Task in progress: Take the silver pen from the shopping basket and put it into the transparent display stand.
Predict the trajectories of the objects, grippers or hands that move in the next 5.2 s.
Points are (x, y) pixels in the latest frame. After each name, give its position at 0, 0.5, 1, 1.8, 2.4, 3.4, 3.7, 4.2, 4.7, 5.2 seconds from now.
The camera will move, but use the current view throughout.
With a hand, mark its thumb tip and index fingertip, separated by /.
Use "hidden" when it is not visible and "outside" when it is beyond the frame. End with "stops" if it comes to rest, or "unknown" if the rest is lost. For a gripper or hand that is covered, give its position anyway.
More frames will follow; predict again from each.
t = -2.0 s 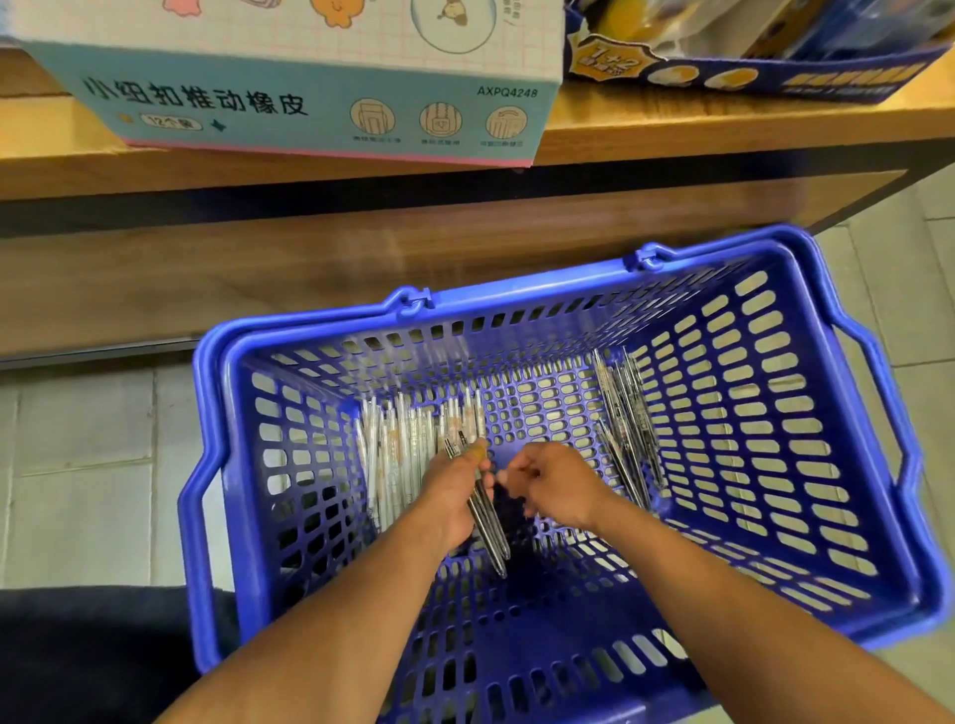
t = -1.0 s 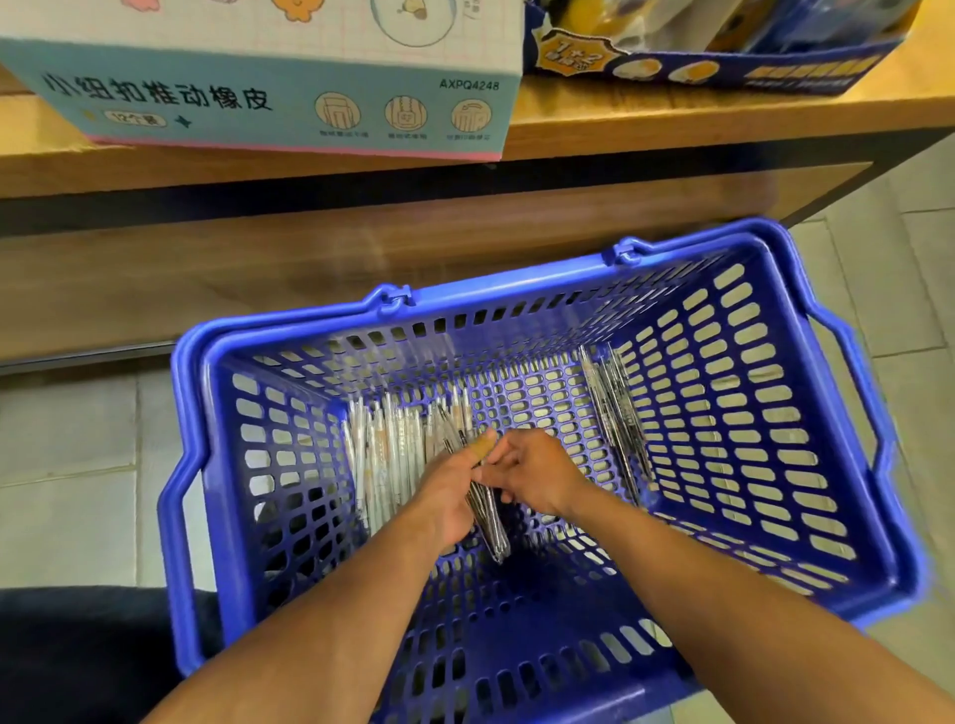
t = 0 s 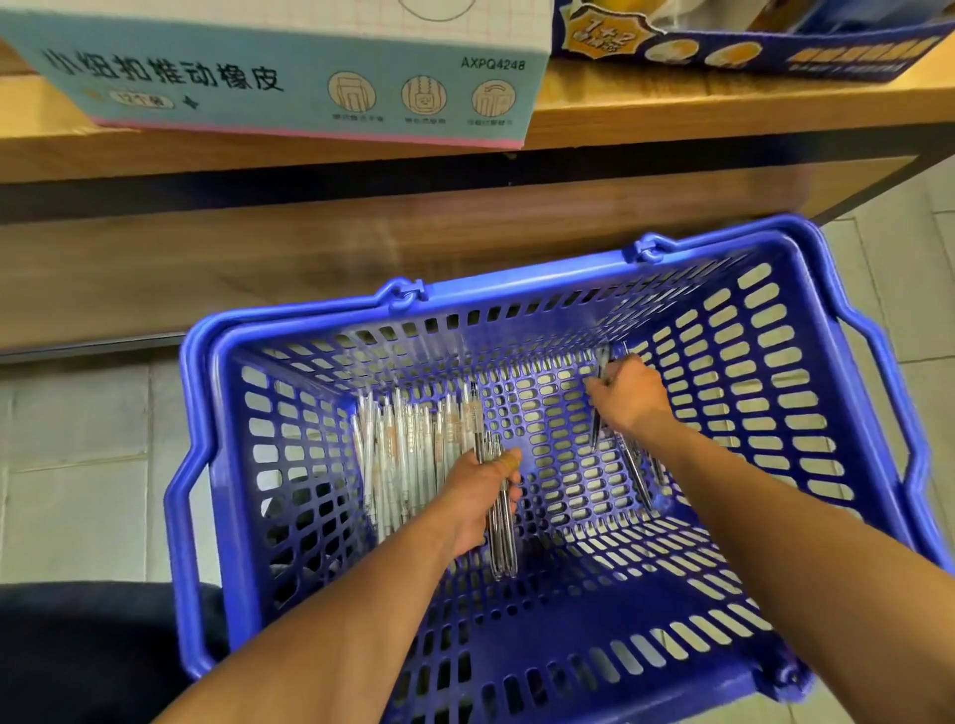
bundle of silver pens: (497, 508) (502, 507) (509, 492) (523, 514) (511, 510) (514, 493) (509, 482) (496, 477) stops
silver pen: (598, 400) (527, 501) hidden hidden hidden hidden hidden hidden hidden hidden
silver pen: hidden hidden hidden hidden hidden (598, 419) (556, 461) hidden hidden hidden
silver pen: hidden hidden hidden hidden hidden hidden hidden hidden (605, 415) (534, 488)
left hand: (520, 455)/(496, 458) (543, 438)/(497, 442) (546, 457)/(542, 466) (561, 473)/(559, 478) (540, 463)/(542, 468) (528, 446)/(530, 448) (531, 433)/(533, 443) (523, 443)/(501, 442) (517, 454)/(517, 456) (531, 426)/(500, 433)
right hand: (592, 381)/(608, 387) (517, 482)/(529, 472) (515, 404)/(510, 367) (533, 418)/(517, 409) (560, 441)/(572, 436) (618, 435)/(620, 400) (557, 465)/(557, 453) (527, 457)/(531, 455) (625, 440)/(632, 423) (515, 475)/(532, 465)

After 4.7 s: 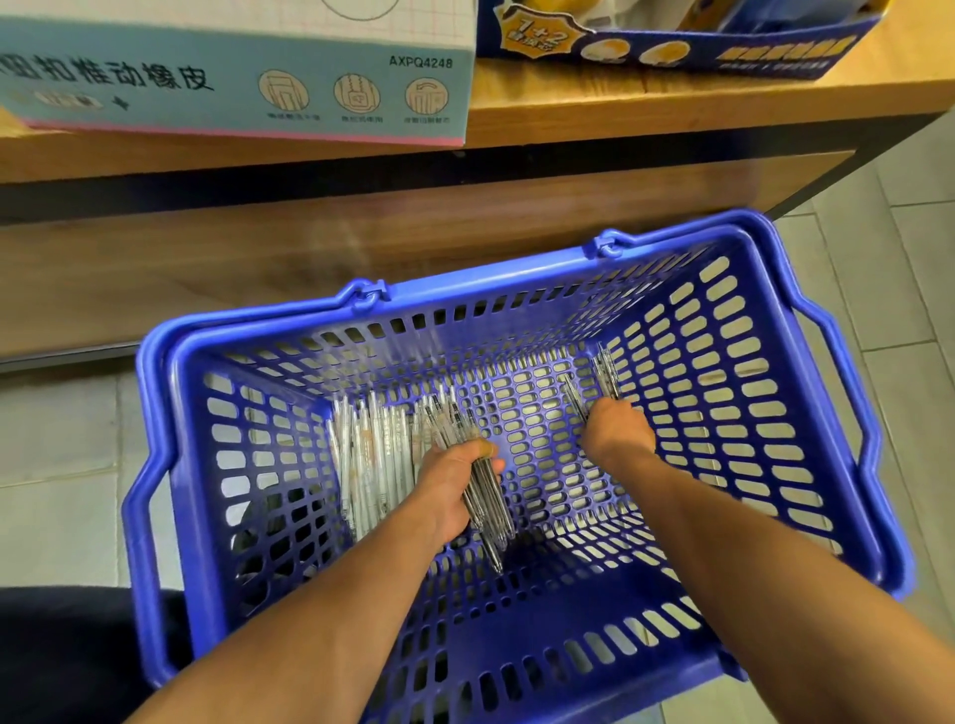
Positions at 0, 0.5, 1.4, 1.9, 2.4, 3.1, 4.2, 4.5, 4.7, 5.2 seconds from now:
bundle of silver pens: (476, 481) (474, 473) (496, 486) (519, 489) (517, 495) (511, 483) (522, 483) (520, 487) (519, 487) (503, 466)
silver pen: (580, 411) (509, 485) hidden hidden hidden hidden hidden hidden hidden hidden
silver pen: hidden hidden hidden hidden hidden (523, 402) (534, 399) (543, 385) (598, 355) (527, 444)
silver pen: hidden hidden hidden hidden hidden (606, 414) (559, 471) (557, 467) (547, 474) hidden
left hand: (493, 452)/(493, 454) (504, 423)/(477, 432) (526, 454)/(506, 456) (555, 461)/(535, 456) (556, 473)/(553, 478) (544, 461)/(531, 457) (577, 481)/(515, 433) (576, 482)/(525, 440) (564, 479)/(522, 459) (532, 450)/(537, 456)
right hand: (601, 435)/(607, 418) (490, 472)/(507, 462) (524, 454)/(518, 443) (513, 383)/(492, 389) (508, 397)/(487, 398) (595, 431)/(617, 415) (538, 385)/(534, 381) (536, 353)/(522, 367) (612, 304)/(593, 310) (524, 420)/(536, 399)

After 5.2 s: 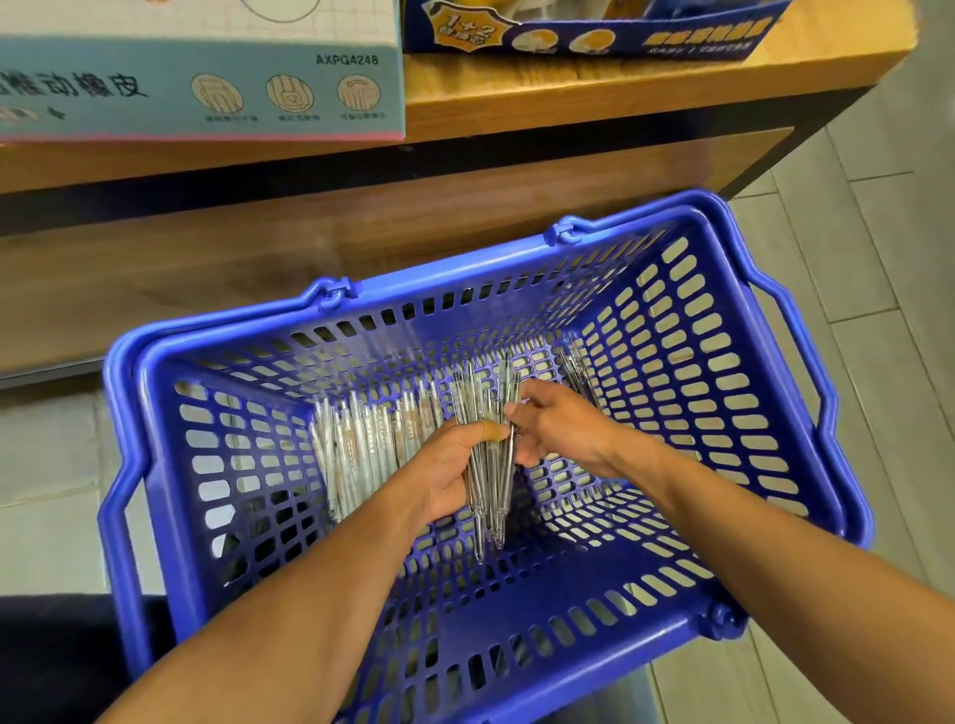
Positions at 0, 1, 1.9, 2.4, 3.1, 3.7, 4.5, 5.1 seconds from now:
bundle of silver pens: (485, 455) (484, 459) (473, 458) (469, 467) (437, 441) outside hidden hidden
silver pen: hidden (571, 384) (490, 451) hidden hidden hidden hidden hidden
silver pen: hidden hidden (584, 382) (592, 396) (603, 416) outside hidden hidden
left hand: (512, 438)/(519, 444) (511, 445)/(513, 445) (524, 420)/(455, 412) (501, 439)/(479, 440) (475, 429)/(453, 423) (305, 637)/(273, 665) unknown
right hand: (502, 409)/(514, 389) (586, 411)/(592, 388) (483, 455)/(495, 447) (582, 376)/(590, 353) (572, 385)/(599, 383) (890, 554)/outside unknown

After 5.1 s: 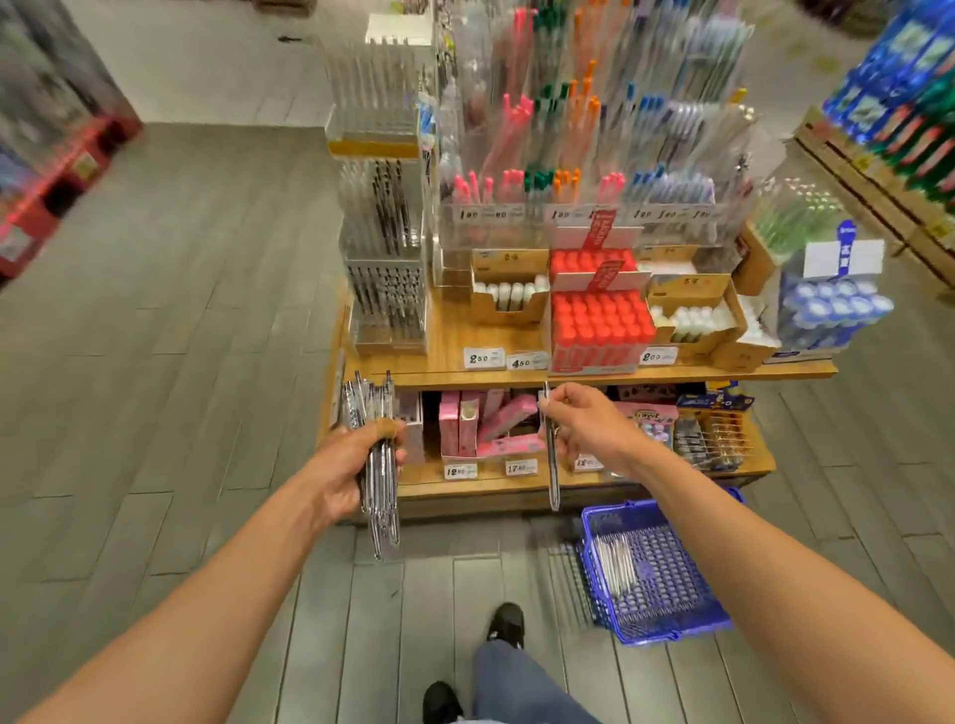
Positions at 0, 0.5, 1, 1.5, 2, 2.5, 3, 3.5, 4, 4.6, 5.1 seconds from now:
bundle of silver pens: (375, 460) (320, 336) (303, 294) (300, 293) (309, 295) (312, 304) (313, 296) (304, 305) (302, 309) (310, 308) (311, 298)
silver pen: (551, 446) (440, 311) (384, 255) (369, 275) (369, 266) (372, 286) hidden hidden hidden hidden hidden
silver pen: hidden hidden hidden hidden hidden hidden (330, 280) (350, 262) (370, 279) (369, 286) hidden
left hand: (406, 429)/(404, 435) (344, 307)/(347, 318) (326, 270)/(335, 283) (325, 269)/(332, 283) (333, 272)/(339, 286) (334, 275)/(341, 293) (335, 282)/(342, 291) (327, 283)/(336, 294) (322, 286)/(333, 298) (329, 286)/(339, 295) (332, 280)/(346, 289)
right hand: (539, 401)/(545, 414) (437, 277)/(442, 282) (396, 230)/(396, 224) (370, 257)/(377, 258) (368, 249)/(374, 248) (370, 274)/(375, 276) (341, 244)/(343, 251) (368, 221)/(364, 226) (374, 268)/(374, 264) (370, 282)/(366, 283) (330, 256)/(334, 264)

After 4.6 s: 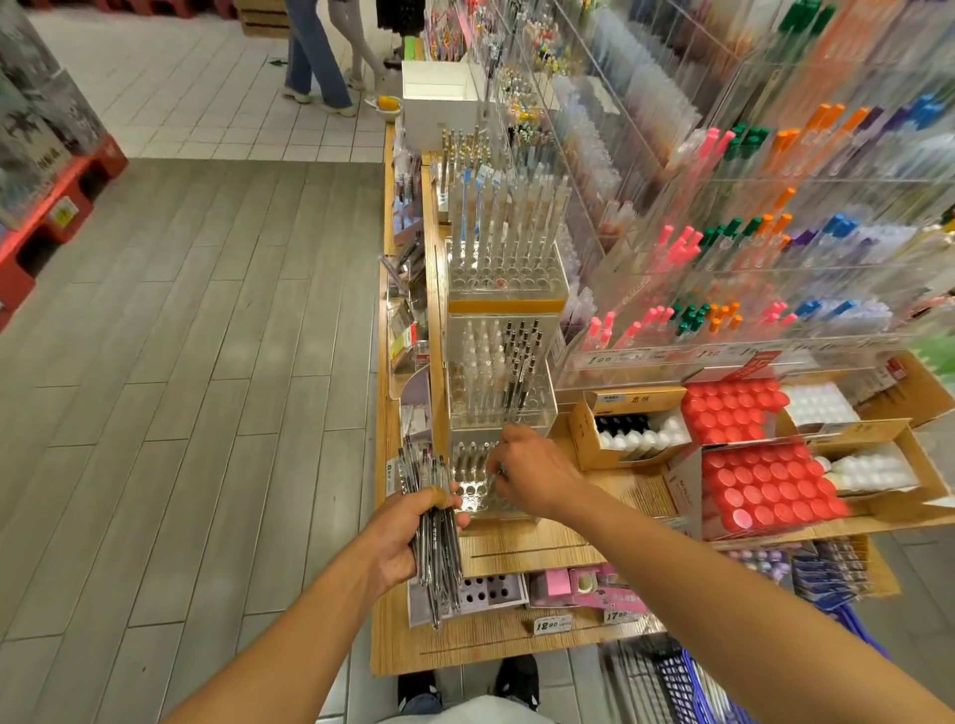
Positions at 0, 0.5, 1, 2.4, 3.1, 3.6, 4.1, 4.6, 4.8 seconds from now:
silver pen: hidden (460, 511) (481, 464) hidden hidden hidden hidden hidden hidden
silver pen: hidden hidden hidden (451, 514) (472, 456) (475, 468) (479, 476) hidden hidden
left hand: (460, 504)/(461, 497) (471, 504)/(478, 500) (457, 491)/(462, 497) (472, 494)/(476, 498) (444, 488)/(450, 491) (443, 490)/(452, 495) (451, 491)/(454, 495) (459, 490)/(462, 490) (460, 489)/(469, 490)
right hand: (497, 471)/(488, 468) (459, 459)/(459, 463) (502, 417)/(506, 414) (470, 464)/(451, 450) (506, 412)/(500, 409) (482, 441)/(481, 439) (477, 457)/(478, 455) (456, 462)/(452, 455) (454, 469)/(452, 466)

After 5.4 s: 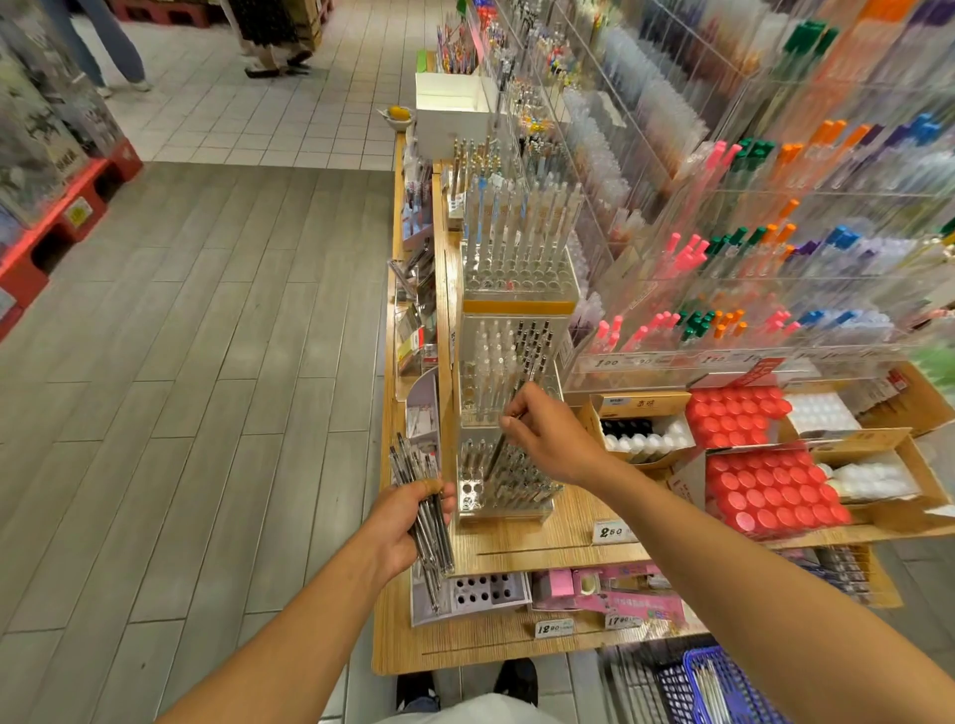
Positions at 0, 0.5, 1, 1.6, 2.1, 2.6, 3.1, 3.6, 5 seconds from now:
silver pen: (500, 445) (499, 465) (491, 471) hidden hidden hidden hidden hidden hidden
silver pen: hidden hidden hidden (463, 510) (499, 460) (496, 482) hidden hidden hidden
silver pen: hidden hidden hidden hidden hidden hidden hidden (465, 502) (478, 467)
left hand: (443, 488)/(453, 490) (446, 486)/(454, 484) (457, 486)/(462, 487) (471, 480)/(479, 490) (447, 507)/(455, 509) (452, 505)/(463, 509) (471, 491)/(475, 492) (470, 478)/(486, 488) (466, 482)/(464, 480)
right hand: (503, 417)/(513, 420) (496, 449)/(507, 449) (490, 467)/(491, 462) (473, 459)/(471, 457) (502, 436)/(511, 437) (498, 476)/(500, 471) (473, 459)/(465, 450) (474, 450)/(474, 448) (483, 452)/(485, 453)

